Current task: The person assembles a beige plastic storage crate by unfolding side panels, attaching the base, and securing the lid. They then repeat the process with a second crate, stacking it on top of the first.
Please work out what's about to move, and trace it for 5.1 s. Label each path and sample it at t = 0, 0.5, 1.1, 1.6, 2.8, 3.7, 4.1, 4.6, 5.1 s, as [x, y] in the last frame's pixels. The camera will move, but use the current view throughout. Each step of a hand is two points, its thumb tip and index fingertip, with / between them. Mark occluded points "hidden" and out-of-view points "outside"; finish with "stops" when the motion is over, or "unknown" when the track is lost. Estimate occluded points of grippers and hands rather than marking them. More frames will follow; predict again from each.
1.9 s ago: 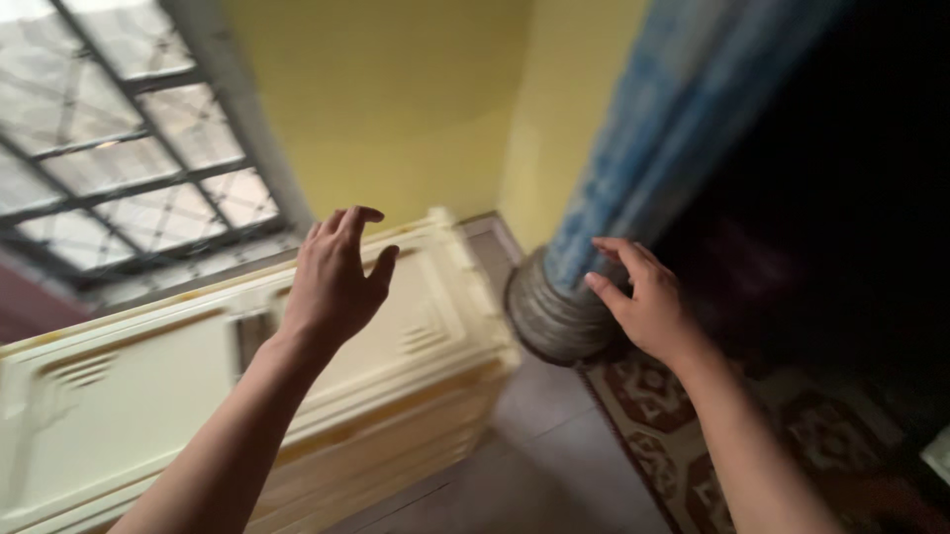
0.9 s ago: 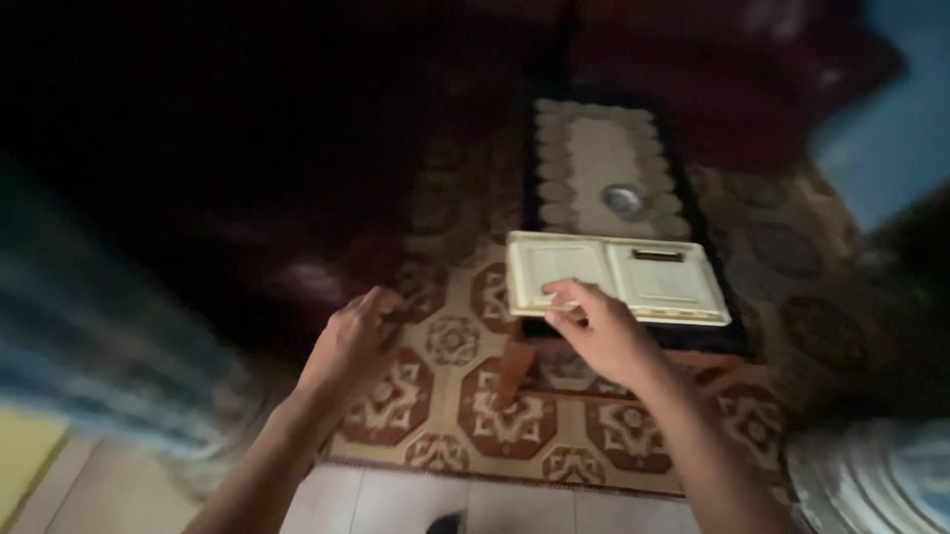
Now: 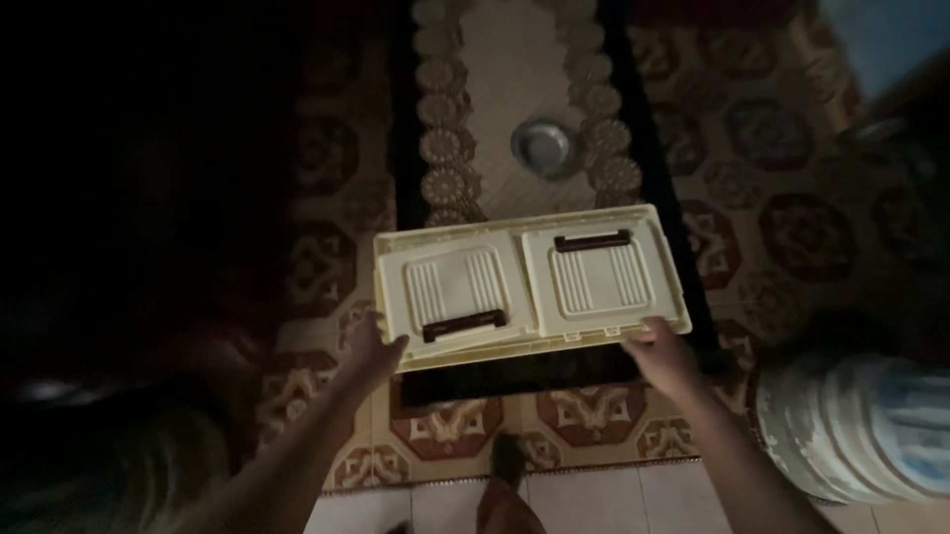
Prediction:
beige crate panel with brown latch: [453, 292] [446, 299] [432, 293] [150, 518] hidden hidden hidden hidden hidden
beige crate panel with brown latch: [598, 274] [591, 292] [604, 288] [487, 337] outside outside outside hidden outside
left hand: [405, 340]/[378, 317] [402, 337]/[370, 335] [378, 320]/[364, 310] outside unknown
right hand: [628, 339]/[646, 323] [647, 323]/[678, 330] [677, 314]/[677, 312] [585, 326]/[578, 321] outside outside outside unknown

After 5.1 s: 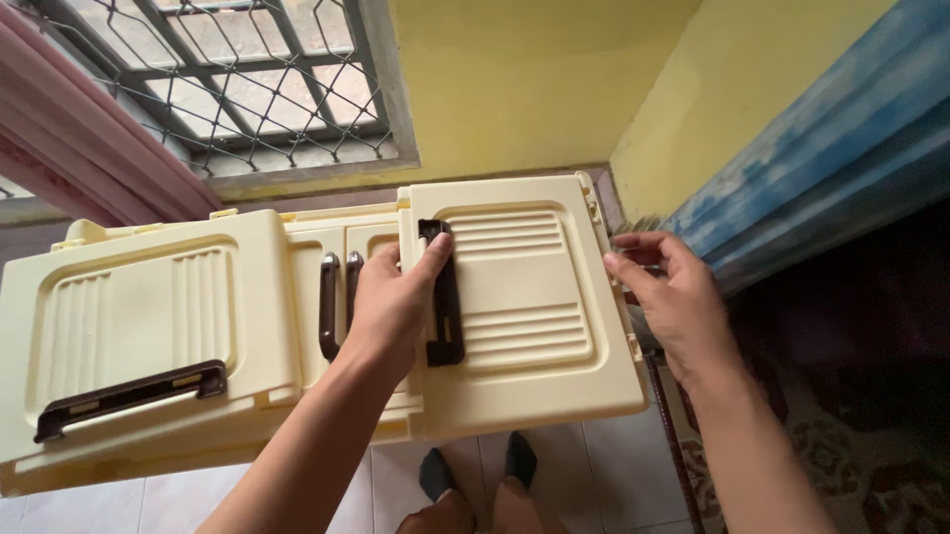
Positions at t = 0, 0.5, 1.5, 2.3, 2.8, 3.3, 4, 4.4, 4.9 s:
beige crate panel with brown latch: [141, 334] [141, 334] [141, 334] [141, 334] [141, 334] [141, 334] [141, 334] [149, 354] [122, 295]
left hand: [446, 241]/[452, 254] [452, 251]/[431, 260] [452, 249]/[430, 261] [452, 246]/[427, 260] [451, 251]/[429, 262] [443, 255]/[399, 255] [69, 334]/[16, 318] [22, 391]/[0, 376] [6, 414]/[46, 401]
right hand: [611, 260]/[614, 248] [593, 222]/[579, 226] [610, 284]/[590, 277] [625, 343]/[603, 328] [627, 354]/[602, 337] [612, 333]/[602, 310] [414, 269]/[425, 217] [239, 316]/[300, 301] [269, 219]/[290, 224]

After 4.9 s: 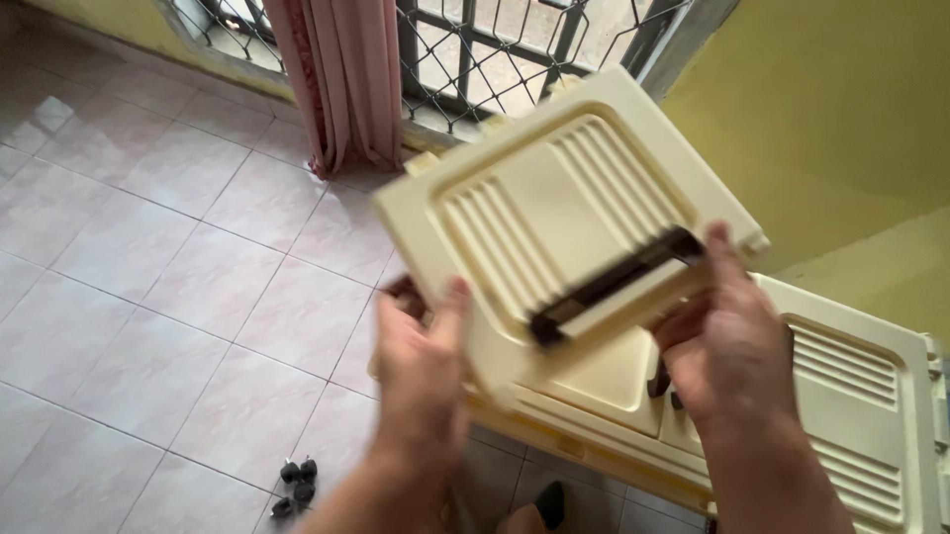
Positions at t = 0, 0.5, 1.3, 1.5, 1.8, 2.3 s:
beige crate panel with brown latch: [564, 230] [551, 302] [533, 280] [536, 285] [537, 287] [533, 280]
left hand: [459, 282]/[446, 280] [387, 249]/[400, 250] [432, 272]/[437, 248] [435, 276]/[437, 251] [430, 277]/[437, 247] [463, 239]/[441, 230]
right hand: [731, 234]/[703, 239] [666, 223]/[659, 229] [641, 216]/[635, 224] [644, 221]/[637, 228] [641, 218]/[631, 230] [636, 215]/[633, 223]

